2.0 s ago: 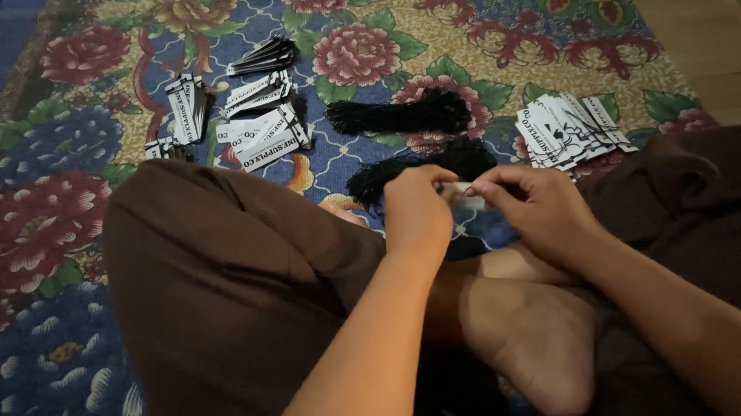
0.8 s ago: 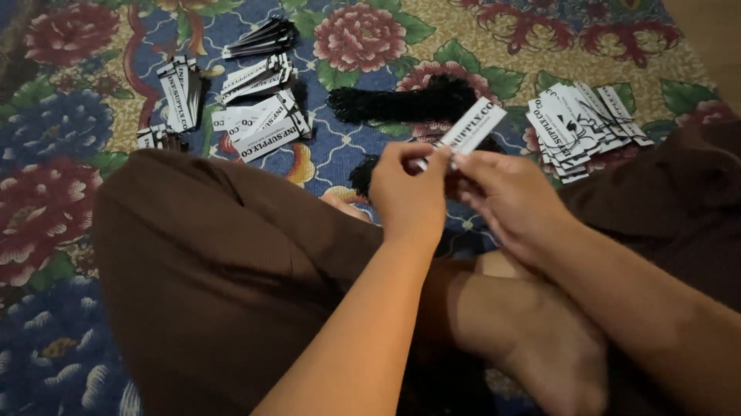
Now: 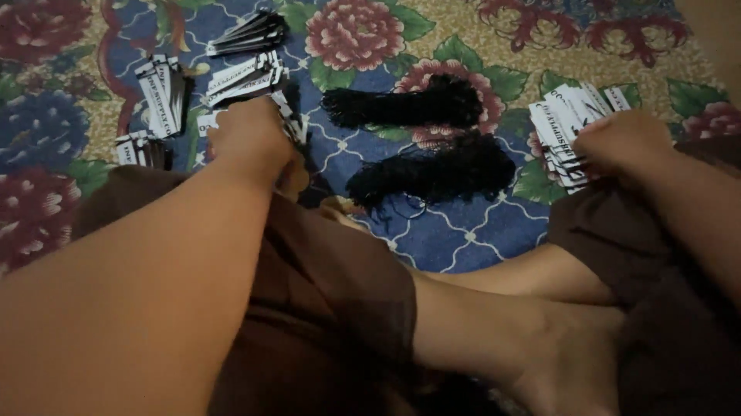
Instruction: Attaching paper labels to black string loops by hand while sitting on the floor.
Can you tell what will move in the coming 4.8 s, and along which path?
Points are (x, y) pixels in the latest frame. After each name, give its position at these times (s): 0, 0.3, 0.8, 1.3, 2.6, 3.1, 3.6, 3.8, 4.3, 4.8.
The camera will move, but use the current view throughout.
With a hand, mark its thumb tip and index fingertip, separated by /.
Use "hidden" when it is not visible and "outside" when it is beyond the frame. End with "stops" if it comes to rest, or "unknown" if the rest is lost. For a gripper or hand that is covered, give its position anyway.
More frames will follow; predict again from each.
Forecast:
white printed paper label with black loop: (567, 129) (548, 135) (554, 136) hidden hidden hidden hidden hidden hidden hidden
white printed paper label with black loop: hidden hidden (359, 144) (438, 193) (514, 194) (514, 186) (496, 171) (484, 168) (513, 222) (544, 164)
left hand: (281, 167)/(271, 145) (284, 132)/(269, 135) (361, 123)/(345, 108) (423, 166)/(415, 148) (482, 207)/(475, 200) (487, 196)/(478, 185) (470, 180)/(462, 168) (465, 178)/(459, 167) (501, 227)/(506, 217) (498, 195)/(510, 174)
right hand: (584, 150)/(583, 155) (573, 136)/(574, 126) (486, 207)/(483, 193) (479, 204)/(484, 197) (510, 220)/(496, 174) (498, 222)/(480, 192) (490, 216)/(477, 215) (491, 234)/(492, 239) (530, 204)/(519, 198) (538, 202)/(519, 197)

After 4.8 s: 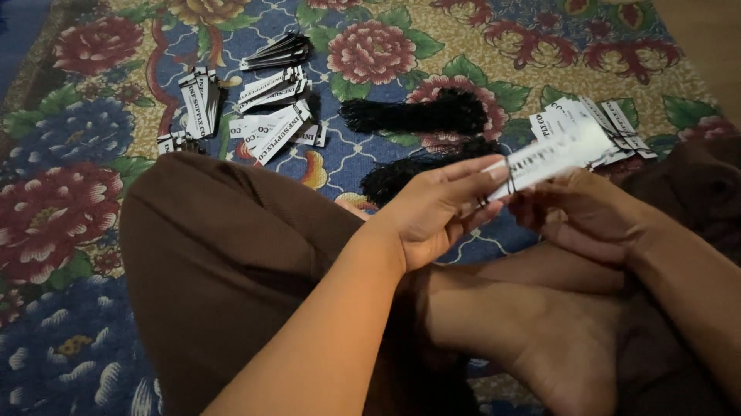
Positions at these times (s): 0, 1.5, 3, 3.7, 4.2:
white printed paper label with black loop: (540, 162) (543, 132) stops
white printed paper label with black loop: (281, 132) (281, 132) hidden (368, 87) (420, 165)
left hand: (491, 177)/(504, 163) (470, 186)/(471, 183) (279, 108)/(267, 107) (384, 111)/(354, 96) (434, 155)/(421, 113)
right hand: (531, 192)/(514, 189) (601, 138)/(611, 142) (493, 185)/(488, 175) (482, 193)/(490, 193) (498, 185)/(504, 180)

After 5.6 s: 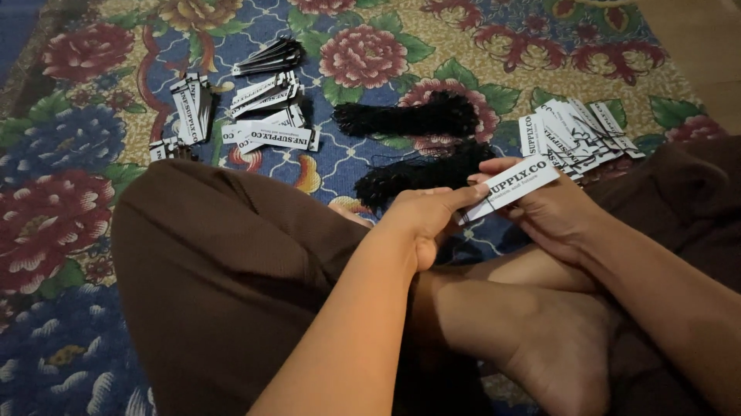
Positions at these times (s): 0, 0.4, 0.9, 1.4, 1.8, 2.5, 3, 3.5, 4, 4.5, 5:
white printed paper label with black loop: (509, 188) (509, 169) (447, 176) (468, 189) (472, 204) (497, 160) (501, 178) (442, 170) (505, 205) (478, 172) (472, 168)
left hand: (480, 189)/(456, 194) (479, 174)/(449, 178) (432, 177)/(420, 167) (461, 188)/(452, 165) (473, 199)/(463, 159) (474, 168)/(444, 157) (486, 180)/(457, 173) (428, 171)/(404, 170) (477, 203)/(480, 193) (459, 173)/(445, 166) (449, 174)/(438, 175)
right hand: (482, 188)/(482, 164) (482, 205)/(470, 191) (470, 199)/(465, 201) (482, 175)/(482, 176) (477, 188)/(477, 194) (478, 197)/(465, 198) (485, 222)/(475, 146) (467, 204)/(456, 215) (505, 176)/(499, 184) (476, 195)/(476, 209) (476, 187)/(468, 197)

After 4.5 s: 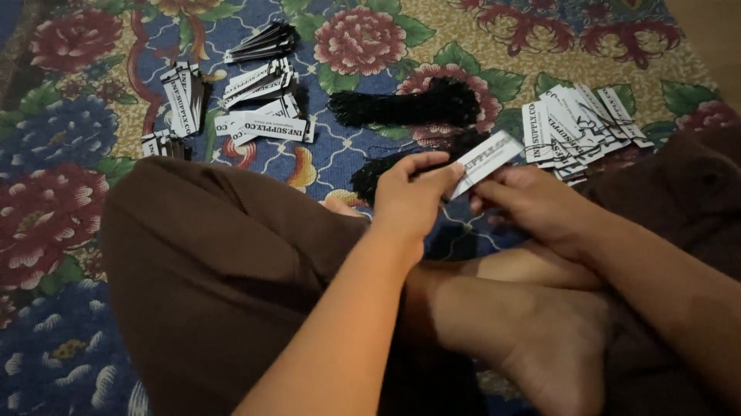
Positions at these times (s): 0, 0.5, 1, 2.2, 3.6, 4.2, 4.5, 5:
white printed paper label with black loop: (480, 163) (474, 159) (532, 124) (531, 139) stops
white printed paper label with black loop: (273, 127) (273, 127) (273, 127) hidden (290, 86) (487, 216) (468, 156) (508, 182)
left hand: (460, 165)/(446, 158) (449, 167)/(438, 168) (467, 190)/(452, 185) (297, 154)/(296, 131) (298, 101)/(282, 60) (468, 220)/(465, 215) (442, 171)/(446, 172) (478, 194)/(470, 193)
right hand: (479, 187)/(478, 202) (478, 179)/(470, 190) (550, 131)/(555, 127) (535, 154)/(521, 139) (496, 193)/(503, 188) (498, 199)/(495, 199) (486, 219)/(487, 216) (518, 197)/(504, 178)

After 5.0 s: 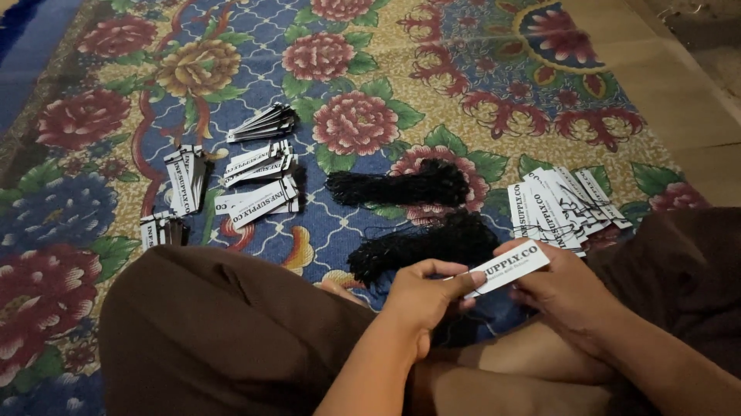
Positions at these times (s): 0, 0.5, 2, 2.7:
white printed paper label with black loop: (505, 268) (519, 260) (507, 258) (504, 229)
left hand: (476, 281)/(467, 276) (479, 269)/(478, 267) (471, 260)/(466, 263) (487, 270)/(472, 268)
right hand: (514, 278)/(499, 256) (504, 293)/(479, 281) (497, 287)/(484, 293) (521, 243)/(511, 240)

